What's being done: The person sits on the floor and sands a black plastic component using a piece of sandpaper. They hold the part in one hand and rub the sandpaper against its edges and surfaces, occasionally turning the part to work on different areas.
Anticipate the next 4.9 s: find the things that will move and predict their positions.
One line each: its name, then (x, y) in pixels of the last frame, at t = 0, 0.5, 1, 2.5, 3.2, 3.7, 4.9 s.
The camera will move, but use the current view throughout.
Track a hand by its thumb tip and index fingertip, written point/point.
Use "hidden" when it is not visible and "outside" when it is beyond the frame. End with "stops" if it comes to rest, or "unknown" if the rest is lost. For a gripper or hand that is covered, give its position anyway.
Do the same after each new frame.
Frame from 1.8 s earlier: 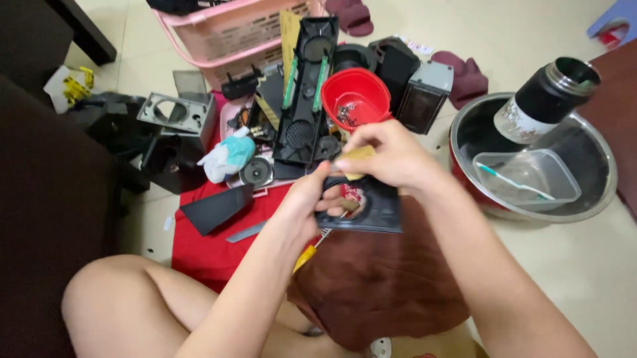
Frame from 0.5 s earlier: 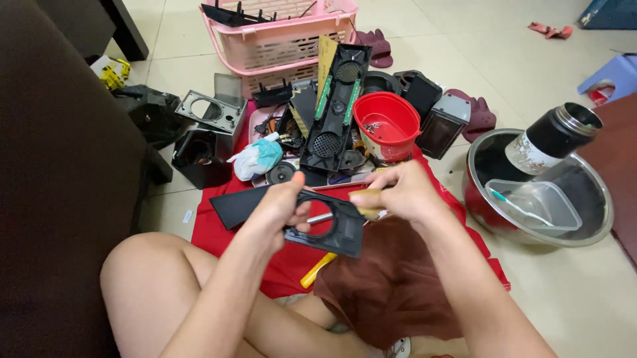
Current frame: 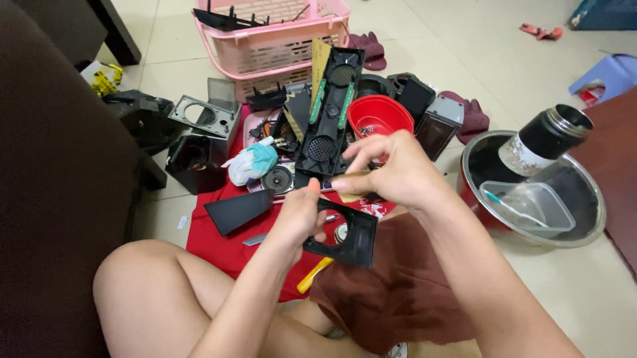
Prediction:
black plastic panel with round hole: (340, 232) (317, 218) (338, 222) (332, 231) (325, 216) (316, 220) (299, 229)
small tan sandpaper piece: (351, 186) (378, 174) (354, 184) (338, 194) (360, 208) (344, 204) (315, 223)
left hand: (311, 178)/(327, 202) (287, 171)/(303, 193) (300, 173)/(319, 194) (307, 175)/(322, 197) (290, 173)/(307, 191) (282, 181)/(297, 196) (260, 197)/(277, 207)
right hand: (335, 191)/(345, 176) (364, 183)/(368, 172) (345, 178)/(353, 177) (331, 187)/(336, 186) (351, 202)/(357, 203) (339, 191)/(338, 197) (305, 216)/(312, 220)

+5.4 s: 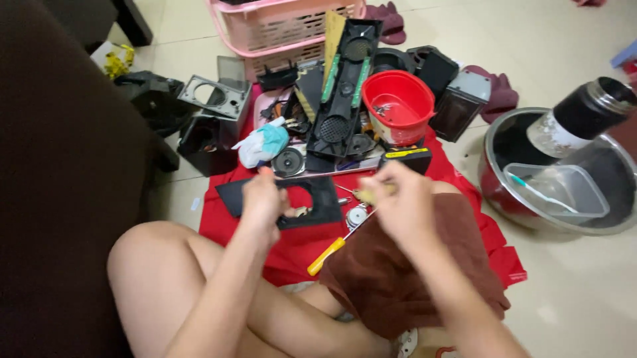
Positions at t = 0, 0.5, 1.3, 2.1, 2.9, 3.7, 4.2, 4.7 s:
black plastic panel with round hole: (304, 202) (323, 196) (351, 215) (338, 207) (322, 194) (287, 238) (285, 233) (286, 227)
small tan sandpaper piece: (372, 193) (403, 201) (367, 184) (351, 187) (336, 175) (300, 219) (314, 203) (325, 211)
left hand: (262, 167)/(278, 180) (280, 166)/(291, 178) (348, 142)/(350, 168) (238, 242)/(234, 247) (233, 230)/(230, 236) (270, 237)/(270, 233) (273, 231)/(274, 222) (271, 226)/(273, 218)
right hand: (363, 182)/(370, 186) (401, 195)/(405, 195) (358, 177)/(365, 169) (351, 184)/(359, 187) (333, 169)/(342, 172) (282, 216)/(288, 210) (310, 193)/(317, 192) (317, 207)/(321, 205)

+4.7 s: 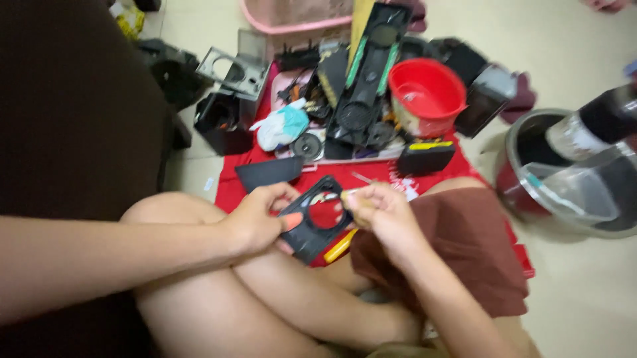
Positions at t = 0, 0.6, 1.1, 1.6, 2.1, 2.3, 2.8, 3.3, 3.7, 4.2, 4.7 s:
black plastic panel with round hole: (317, 219) (364, 201) (417, 206) (458, 218) (497, 222) (517, 221) (513, 206) (481, 208) (444, 220) (383, 219) (366, 242)
small tan sandpaper piece: (356, 204) (404, 201) (466, 204) (517, 204) (538, 206) (543, 210) (545, 201) (484, 189) (438, 189) (390, 209) (352, 214)
left hand: (303, 218)/(303, 209) (343, 176)/(326, 180) (405, 169)/(408, 184) (478, 184)/(448, 197) (509, 179)/(498, 200) (538, 184)/(519, 201) (518, 156)/(514, 184) (475, 141)/(473, 178) (432, 150)/(442, 192) (360, 150)/(379, 204) (340, 159)/(362, 203)
right hand: (349, 200)/(352, 198) (396, 194)/(401, 190) (455, 196)/(463, 190) (508, 199)/(512, 195) (529, 200)/(525, 197) (533, 206)/(532, 204) (546, 200)/(543, 194) (484, 187)/(482, 176) (433, 187)/(434, 174) (383, 209)/(381, 197) (350, 214)/(352, 209)

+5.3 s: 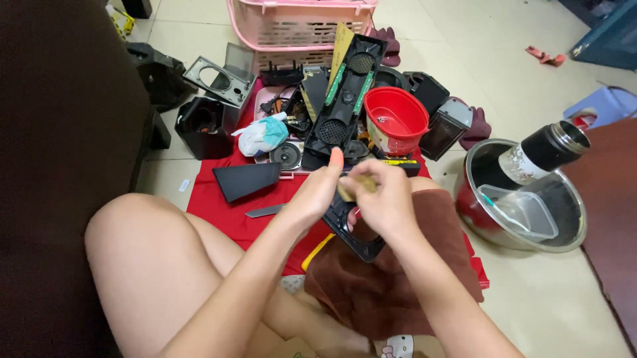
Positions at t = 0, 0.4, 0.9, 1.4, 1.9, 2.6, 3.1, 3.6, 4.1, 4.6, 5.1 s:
black plastic panel with round hole: (353, 227) (363, 230) (333, 230) (343, 228) (338, 223) (338, 246) (336, 234) (357, 234) (361, 225) (349, 197) (336, 240)
small tan sandpaper piece: (356, 186) (365, 200) (336, 215) (348, 222) (353, 219) (357, 208) (362, 201) (383, 190) (385, 188) (382, 194) (355, 207)
left hand: (336, 149)/(355, 199) (358, 168)/(368, 203) (310, 220)/(309, 221) (318, 225)/(319, 226) (318, 217)/(317, 208) (324, 226)/(330, 214) (331, 199)/(340, 203) (342, 221)/(344, 214) (352, 207)/(356, 201) (347, 199)/(344, 195) (325, 243)/(327, 240)
right hand: (342, 186)/(342, 179) (349, 204)/(353, 193) (323, 220)/(325, 209) (338, 223)/(340, 211) (345, 217)/(348, 206) (338, 219)/(339, 202) (344, 210)/(345, 193) (359, 192)/(366, 181) (376, 180)/(382, 179) (374, 186)/(381, 184) (340, 205)/(349, 196)

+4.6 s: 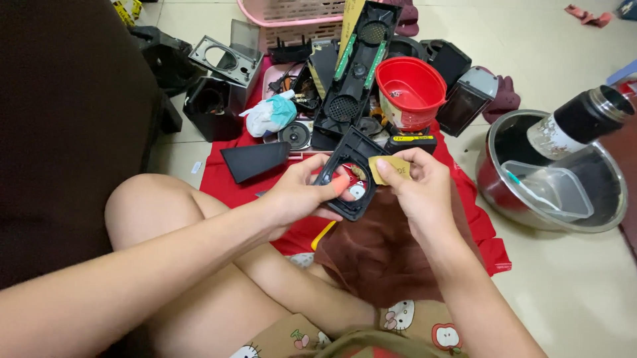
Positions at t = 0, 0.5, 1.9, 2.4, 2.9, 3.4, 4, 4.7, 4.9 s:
black plastic panel with round hole: (351, 174) (341, 220) (306, 230) (305, 227) (310, 226) (320, 237) (324, 245) (324, 241) (321, 236)
small tan sandpaper piece: (389, 170) (361, 185) (308, 203) (298, 214) (308, 204) (298, 209) (291, 222) (302, 214) (318, 200)
left hand: (349, 176)/(347, 172) (329, 223)/(333, 220) (324, 262)/(337, 238) (327, 257)/(336, 241) (328, 257)/(335, 243) (325, 282)/(329, 271) (330, 289)/(335, 277) (328, 288)/(330, 277) (329, 278)/(324, 270)
right hand: (379, 161)/(388, 159) (344, 183)/(355, 174) (296, 203)/(301, 194) (291, 215)/(296, 207) (298, 202)/(304, 197) (293, 212)/(294, 201) (289, 226)/(290, 217) (300, 218)/(296, 212) (313, 204)/(308, 193)

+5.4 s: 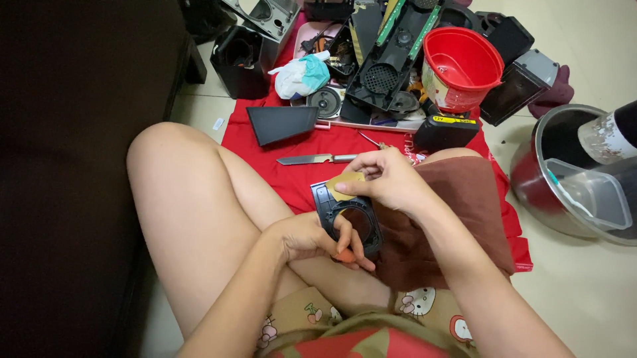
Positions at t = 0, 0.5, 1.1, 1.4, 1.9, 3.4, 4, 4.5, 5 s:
black plastic panel with round hole: (345, 217) (345, 214) (344, 216) (359, 201) (366, 200) (357, 208) (362, 219) (344, 202) (364, 208)
small tan sandpaper piece: (346, 185) (362, 182) (345, 187) (376, 161) (373, 171) (366, 194) (359, 200) (353, 189) (357, 180)
left hand: (346, 259)/(340, 251) (347, 255)/(341, 248) (350, 260)/(347, 251) (354, 238)/(366, 216) (352, 212)/(350, 175) (358, 183)/(356, 195) (344, 164)/(356, 200) (315, 175)/(338, 189) (340, 170)/(365, 202)
right hand: (340, 191)/(341, 176) (352, 183)/(342, 169) (339, 188)/(342, 175) (370, 158)/(373, 154) (373, 171)/(374, 176) (355, 195)/(364, 187) (357, 202)/(359, 192) (351, 190)/(356, 176) (355, 180)/(362, 191)

